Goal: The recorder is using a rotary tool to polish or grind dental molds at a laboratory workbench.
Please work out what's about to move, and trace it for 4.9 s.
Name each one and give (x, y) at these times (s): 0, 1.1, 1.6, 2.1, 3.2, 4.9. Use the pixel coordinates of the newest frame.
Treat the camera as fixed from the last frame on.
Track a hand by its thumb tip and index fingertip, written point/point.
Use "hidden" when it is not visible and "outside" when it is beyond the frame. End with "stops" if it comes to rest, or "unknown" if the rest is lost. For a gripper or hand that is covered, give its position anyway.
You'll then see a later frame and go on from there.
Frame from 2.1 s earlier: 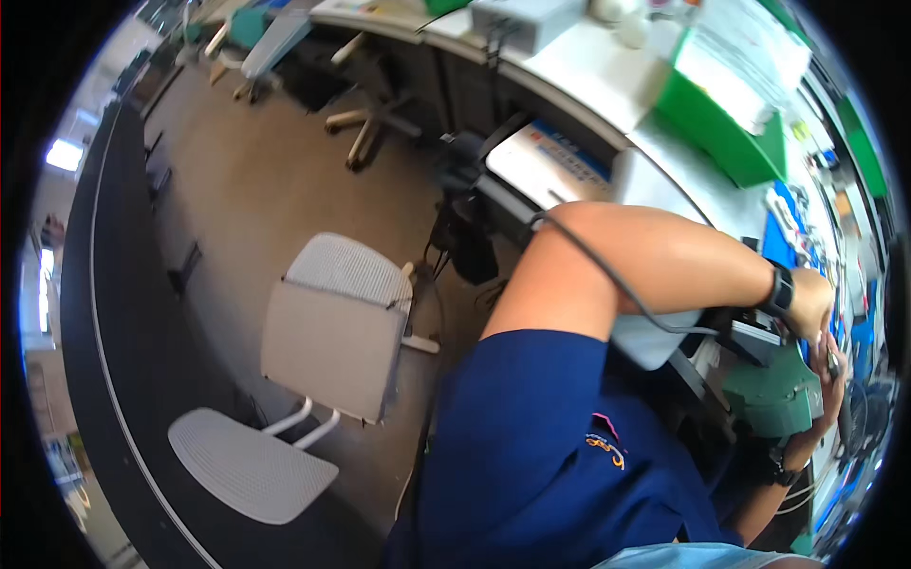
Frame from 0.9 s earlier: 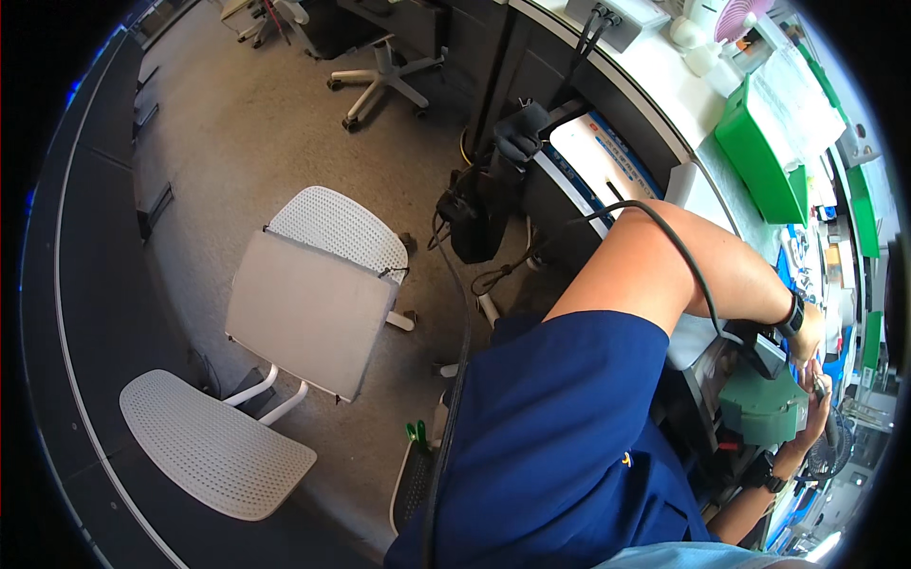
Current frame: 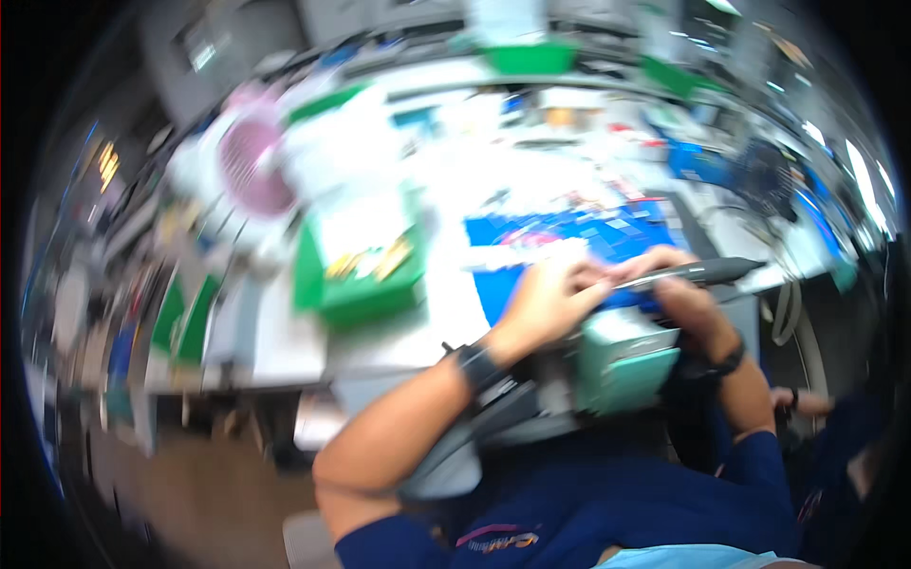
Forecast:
dark grey rotary handpiece: (695, 273) (672, 291) (693, 292) (671, 265) (709, 213) (703, 249)
left hand: (603, 291)/(598, 282) (566, 304)/(561, 291) (593, 305)/(590, 293) (616, 282)/(614, 273) (622, 252)/(620, 239) (572, 336)/(569, 328)
right hand: (655, 283)/(631, 280) (618, 307)/(600, 294) (646, 302)/(627, 296) (685, 256)/(653, 259) (720, 201)/(682, 218) (699, 232)/(664, 241)

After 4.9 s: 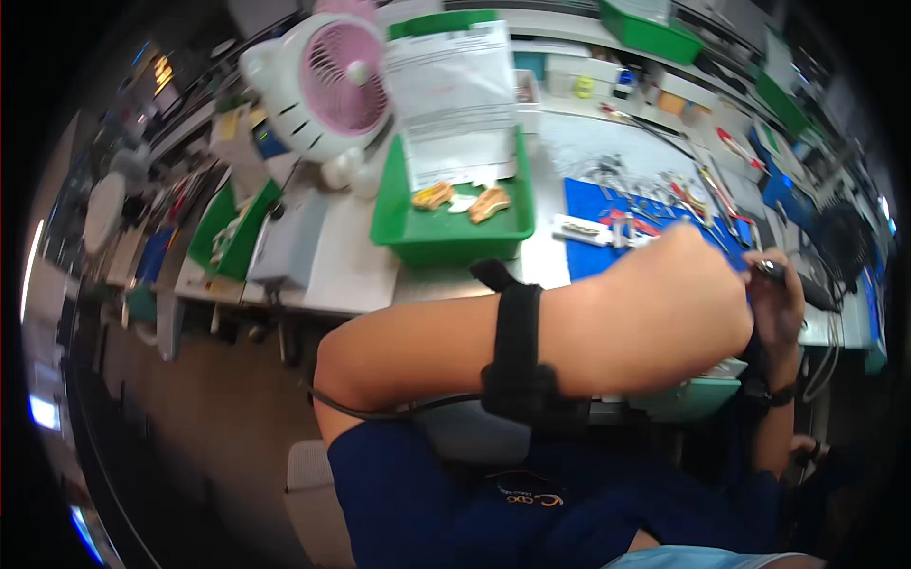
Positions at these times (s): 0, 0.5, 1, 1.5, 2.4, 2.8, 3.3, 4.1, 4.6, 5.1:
dark grey rotary handpiece: (791, 282) (804, 298) (797, 311) (782, 294) (779, 284) (792, 311) (798, 304) (810, 263) (798, 303) (795, 302)
left hand: (686, 327)/(686, 318) (694, 291)/(700, 285) (674, 295)/(673, 284) (656, 289)/(661, 281) (638, 272)/(647, 271) (652, 289)/(655, 283) (670, 285)/(667, 281) (681, 278)/(680, 271) (695, 288)/(701, 274) (598, 272)/(617, 264)
right hand: (793, 264)/(762, 259) (783, 272)/(753, 264) (769, 282)/(745, 283) (753, 270)/(733, 267) (759, 267)/(736, 263) (761, 288)/(739, 281) (785, 281)/(757, 272) (816, 246)/(789, 236) (786, 275)/(757, 271) (763, 271)/(742, 264)

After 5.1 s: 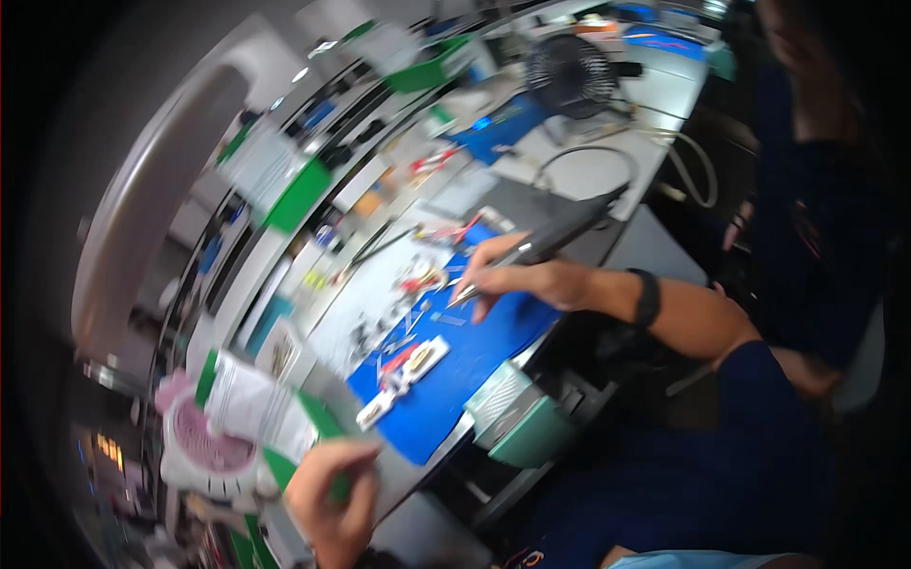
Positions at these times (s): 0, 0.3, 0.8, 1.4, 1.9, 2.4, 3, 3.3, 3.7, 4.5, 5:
dark grey rotary handpiece: (551, 236) (534, 244) (525, 254) (521, 258) (528, 255) (530, 249) (534, 236) (515, 244) (535, 244) (541, 265) (540, 279)
left hand: (359, 469)/(361, 456) (252, 566)/(244, 549) unknown
right hand: (483, 281)/(472, 294) (465, 287)/(461, 297) (508, 256)/(478, 281) (513, 243)/(480, 269) (468, 290)/(467, 299) (465, 290)/(468, 301) (498, 239)/(472, 264) (494, 239)/(468, 268) (486, 264)/(476, 287) (483, 302)/(471, 316) (492, 311)/(480, 322)

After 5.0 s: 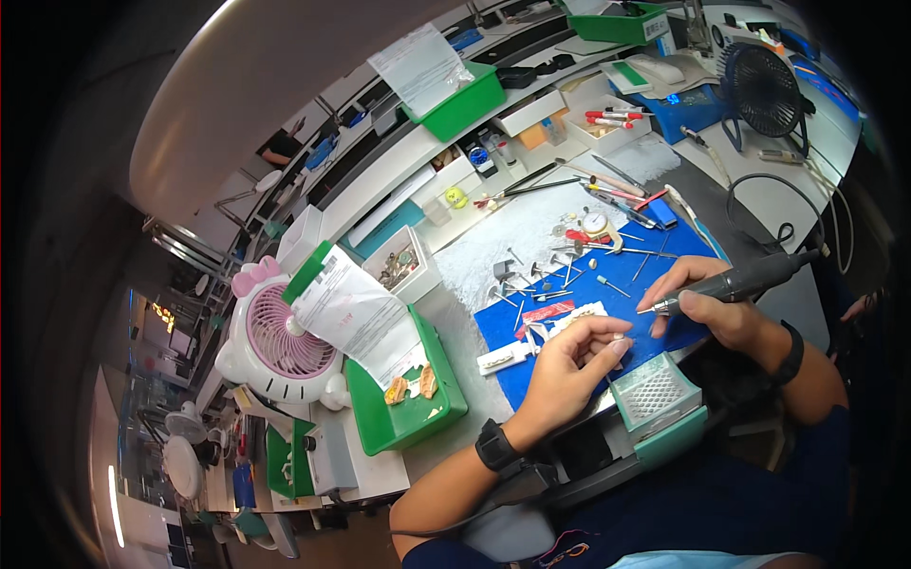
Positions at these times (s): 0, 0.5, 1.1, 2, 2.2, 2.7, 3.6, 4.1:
dark grey rotary handpiece: (733, 286) (730, 278) (721, 258) (720, 268) (729, 283) (725, 289) (721, 238) (718, 244)
left hand: (621, 347)/(624, 328) (612, 343)/(618, 324) (580, 288)/(573, 279) (580, 296)/(578, 284) (569, 308)/(565, 295) (566, 323)/(559, 314) (577, 297)/(567, 296) (583, 304)/(572, 302)
right hand: (680, 300)/(658, 305) (694, 274)/(671, 287) (701, 247)/(677, 262) (701, 261)/(675, 270) (684, 281)/(661, 294) (671, 297)/(655, 304) (714, 219)/(684, 241) (713, 228)/(685, 246)

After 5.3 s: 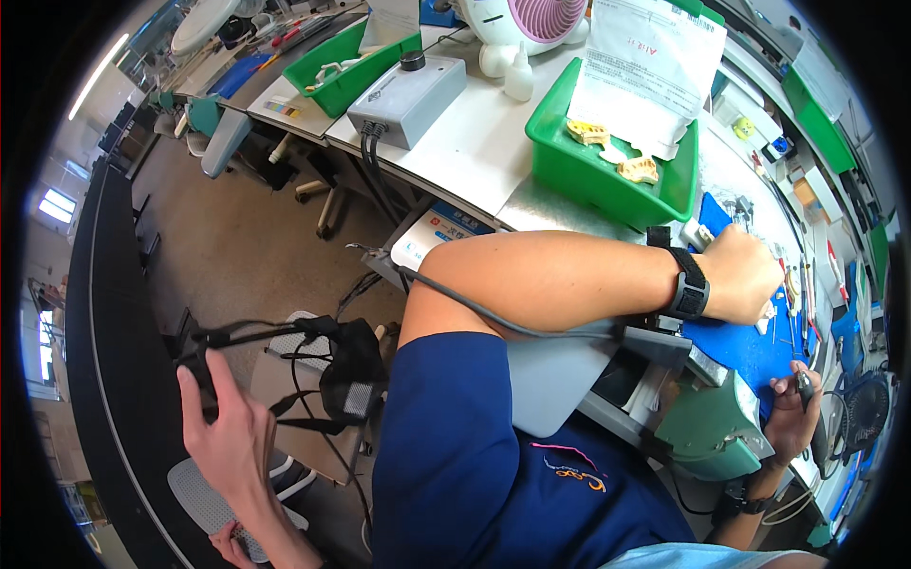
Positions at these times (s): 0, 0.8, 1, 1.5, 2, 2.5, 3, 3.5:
dark grey rotary handpiece: (811, 403) (815, 395) (820, 387) (824, 382) (825, 374) (842, 386) (833, 378) (830, 404)
left hand: (755, 303)/(749, 289) (759, 306)/(756, 288) (761, 300)/(760, 284) (771, 288)/(771, 276) (202, 341)/(232, 330) (259, 352)/(278, 354) (243, 444)/(271, 460) (768, 304)/(770, 280)
right hand: (820, 394)/(804, 374) (827, 394)/(809, 368) (831, 388)/(813, 364) (835, 381)/(814, 358) (840, 378)/(817, 356) (854, 392)/(837, 374) (847, 381)/(829, 363) (840, 412)/(825, 387)

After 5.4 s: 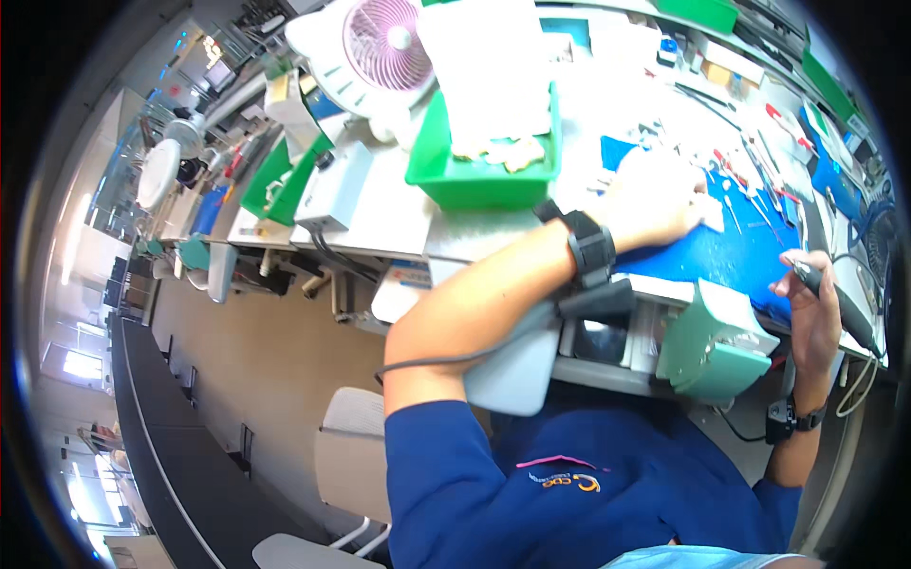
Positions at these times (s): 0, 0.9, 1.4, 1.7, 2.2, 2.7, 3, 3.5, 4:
dark grey rotary handpiece: (834, 299) (822, 278) (834, 232) (834, 283) (847, 310) (838, 309) (823, 300) (822, 300) (837, 286)
left hand: (715, 212)/(696, 196) (699, 211)/(698, 194) (699, 195)/(699, 184) (702, 203)/(696, 194) (688, 216)/(683, 197) (666, 202)/(663, 183) (652, 190)/(644, 179) (660, 185)/(648, 180) (665, 194)/(655, 180)
right hand: (827, 275)/(795, 263) (835, 279)/(809, 256) (854, 225)/(823, 213) (848, 273)/(826, 254) (835, 286)/(805, 272) (820, 272)/(795, 273) (814, 269)/(786, 269) (812, 272)/(784, 272) (822, 245)/(797, 242)

